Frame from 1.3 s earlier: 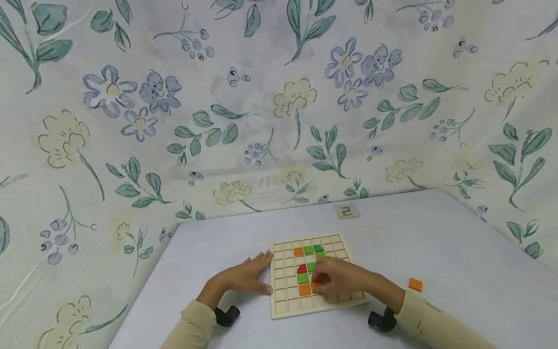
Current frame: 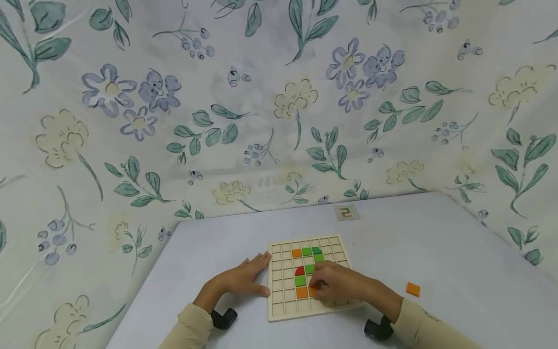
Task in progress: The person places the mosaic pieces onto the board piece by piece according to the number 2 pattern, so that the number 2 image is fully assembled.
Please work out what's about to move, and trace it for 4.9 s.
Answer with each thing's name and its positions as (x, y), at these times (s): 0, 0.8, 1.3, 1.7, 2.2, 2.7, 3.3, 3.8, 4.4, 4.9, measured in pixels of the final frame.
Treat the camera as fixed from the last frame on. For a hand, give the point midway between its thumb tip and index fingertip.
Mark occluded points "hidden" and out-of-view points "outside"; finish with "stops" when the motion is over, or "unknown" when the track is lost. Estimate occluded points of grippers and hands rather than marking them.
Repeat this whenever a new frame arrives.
right hand: (297, 290) (297, 289) (296, 290) (299, 285) (344, 269) (387, 270) (393, 283) (394, 285) (392, 285) (383, 282)

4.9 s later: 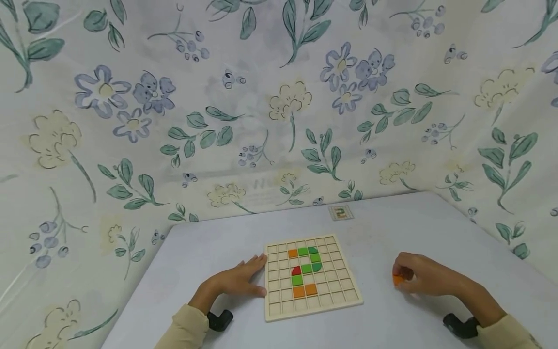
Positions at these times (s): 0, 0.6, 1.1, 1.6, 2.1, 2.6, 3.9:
orange square mosaic tile: (398, 280) (389, 275) (371, 267) (344, 266) (326, 277) (324, 284) (323, 287)
right hand: (378, 279) (370, 275) (353, 268) (328, 268) (309, 278) (307, 284) (306, 289)

